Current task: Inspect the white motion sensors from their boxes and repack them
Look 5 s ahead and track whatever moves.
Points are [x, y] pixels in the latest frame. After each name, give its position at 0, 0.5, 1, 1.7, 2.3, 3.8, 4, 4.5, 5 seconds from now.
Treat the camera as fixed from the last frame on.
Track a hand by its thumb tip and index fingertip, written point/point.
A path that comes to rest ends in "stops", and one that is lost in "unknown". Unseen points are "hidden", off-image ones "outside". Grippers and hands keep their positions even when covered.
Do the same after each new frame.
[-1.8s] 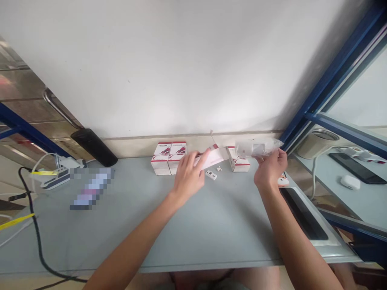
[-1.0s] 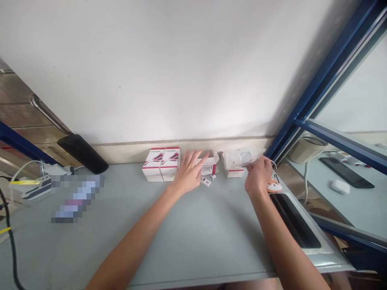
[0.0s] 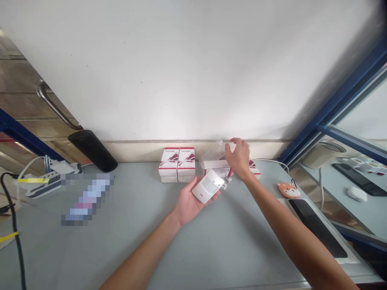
white motion sensor: [207, 186] [205, 185] [212, 193] [213, 195] [211, 200] [205, 196] [203, 196] [205, 195] [206, 195]
left hand: [200, 178]/[209, 177] [200, 179]/[209, 178] [206, 189]/[213, 184] [208, 188]/[220, 189] [207, 190]/[218, 195] [198, 192]/[211, 190] [195, 191]/[209, 190] [199, 192]/[210, 188] [199, 195]/[207, 189]
right hand: [228, 144]/[229, 142] [223, 167]/[216, 169] [234, 160]/[228, 168] [278, 145]/[269, 153] [285, 145]/[277, 154] [231, 167]/[237, 178] [219, 180]/[226, 189] stops

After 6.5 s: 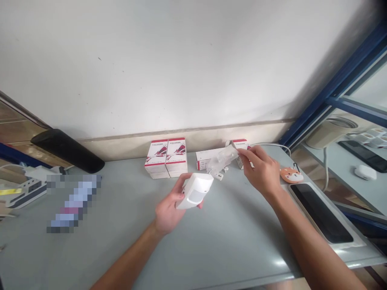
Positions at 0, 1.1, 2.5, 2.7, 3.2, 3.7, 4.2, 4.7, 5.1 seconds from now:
white motion sensor: [195, 191] [195, 187] [202, 185] [203, 184] [205, 186] [206, 193] [203, 190] [195, 181] [190, 178]
clear plastic bag: [222, 160] [202, 157] [200, 176] [204, 178] [206, 184] [206, 191] [203, 189] [194, 180] [189, 178]
left hand: [184, 196]/[198, 181] [187, 189]/[196, 177] [207, 201]/[204, 183] [204, 197]/[201, 177] [210, 204]/[204, 181] [213, 210]/[209, 194] [210, 205]/[205, 186] [186, 177]/[191, 169] [184, 175]/[188, 166]
right hand: [243, 154]/[238, 151] [223, 171]/[226, 163] [207, 199]/[203, 182] [209, 194]/[211, 193] [210, 196]/[216, 195] [209, 209]/[212, 201] [211, 203]/[208, 199] [219, 175]/[215, 173] [207, 189]/[207, 187]

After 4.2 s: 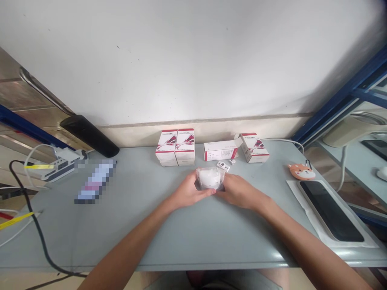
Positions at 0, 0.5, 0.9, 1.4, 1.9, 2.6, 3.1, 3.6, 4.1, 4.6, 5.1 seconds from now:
white and red product box: [220, 151] [220, 151] [220, 151] [220, 151] [220, 151] [220, 151] [220, 151] [220, 151] [229, 146] [212, 184] [209, 178]
white motion sensor: [209, 178] [202, 169] [197, 165] [195, 164] [212, 167] [206, 179] [210, 167] [205, 181] [280, 124] [216, 159] [208, 172]
clear plastic bag: [209, 177] [201, 167] [197, 165] [197, 163] [212, 166] [206, 178] [209, 167] [205, 179] [283, 122] [216, 156] [208, 171]
left hand: [215, 192]/[211, 175] [194, 165]/[199, 157] [192, 163]/[196, 155] [191, 162]/[194, 153] [211, 186]/[201, 158] [198, 164]/[213, 180] [196, 163]/[202, 174] [202, 153]/[200, 169] [236, 151]/[237, 139] [214, 183]/[196, 153] [208, 183]/[202, 165]
right hand: [216, 191]/[213, 187] [226, 164]/[222, 162] [213, 176]/[214, 175] [217, 175]/[221, 154] [228, 161]/[235, 167] [222, 164]/[223, 170] [228, 161]/[228, 167] [211, 205]/[205, 169] [269, 137]/[285, 120] [226, 178]/[217, 163] [222, 180]/[216, 168]

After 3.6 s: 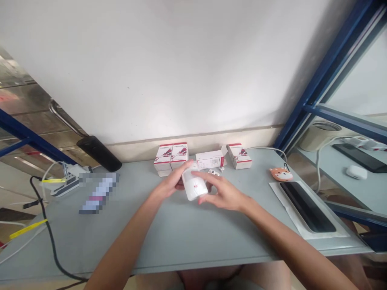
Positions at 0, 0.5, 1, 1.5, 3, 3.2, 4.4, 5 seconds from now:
white and red product box: [209, 160] [218, 155] [201, 187] [198, 182] [192, 181] [192, 184] [193, 175] [193, 176]
white motion sensor: [194, 184] [250, 135] [200, 164] [196, 176] hidden hidden hidden hidden
clear plastic bag: [194, 182] [252, 133] [200, 162] [196, 175] hidden hidden hidden hidden
small white mounting bracket: [213, 173] [213, 173] hidden hidden [186, 173] [187, 173] [190, 170] [191, 171]
left hand: [191, 161]/[191, 175] [222, 159]/[223, 149] [201, 185]/[187, 162] [197, 187]/[191, 171] [191, 184]/[179, 172] [191, 185]/[180, 173] [188, 182]/[193, 170] [190, 183]/[193, 170]
right hand: [198, 203]/[193, 173] [243, 145]/[255, 132] [209, 179]/[201, 167] [207, 182]/[202, 172] [197, 173]/[188, 175] [196, 169]/[190, 176] [225, 167]/[221, 166] [208, 176]/[195, 170]

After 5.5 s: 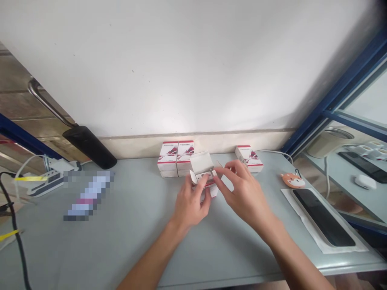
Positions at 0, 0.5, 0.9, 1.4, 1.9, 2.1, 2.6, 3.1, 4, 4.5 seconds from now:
white and red product box: [205, 180] [206, 181] [206, 182] [205, 180] [207, 181] [208, 182] [208, 180] [207, 180] [206, 179] [189, 166]
left hand: [204, 189]/[209, 175] [206, 190]/[210, 176] [206, 188]/[208, 175] [203, 185]/[191, 168] [203, 186]/[208, 174] [203, 184]/[208, 173] [205, 199]/[199, 181] unknown
right hand: [217, 178]/[215, 173] [216, 171]/[216, 171] [219, 176]/[218, 180] [216, 174]/[215, 164] [215, 172]/[215, 156] [216, 173]/[212, 169] [216, 171]/[214, 169] [214, 174]/[212, 171] [213, 178]/[208, 175] [197, 186]/[202, 161]

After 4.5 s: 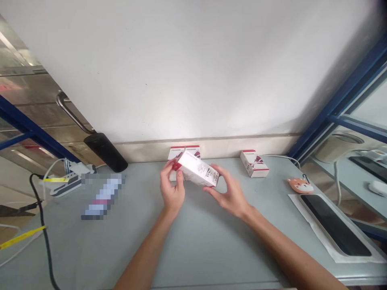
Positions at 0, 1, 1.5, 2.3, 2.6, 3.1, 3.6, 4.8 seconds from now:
white and red product box: [196, 169] [174, 152] stops
white and red product box: [255, 164] [255, 164] [250, 159] [223, 181] [232, 184] [223, 186] [220, 184] [217, 181]
white motion sensor in plastic bag: hidden hidden hidden hidden hidden hidden [220, 182] [235, 168]
left hand: [178, 171]/[173, 165] [168, 169]/[162, 159] [200, 187]/[199, 179] [226, 193]/[212, 172] [227, 197]/[225, 188] [225, 191]/[224, 189] [217, 189]/[210, 196] [214, 185]/[222, 171]
right hand: [204, 188]/[209, 164] [174, 166]/[166, 158] [248, 163]/[254, 156] [227, 184]/[224, 173] [245, 164]/[237, 165] [236, 182]/[229, 180] [229, 179]/[228, 179] [247, 161]/[245, 163]

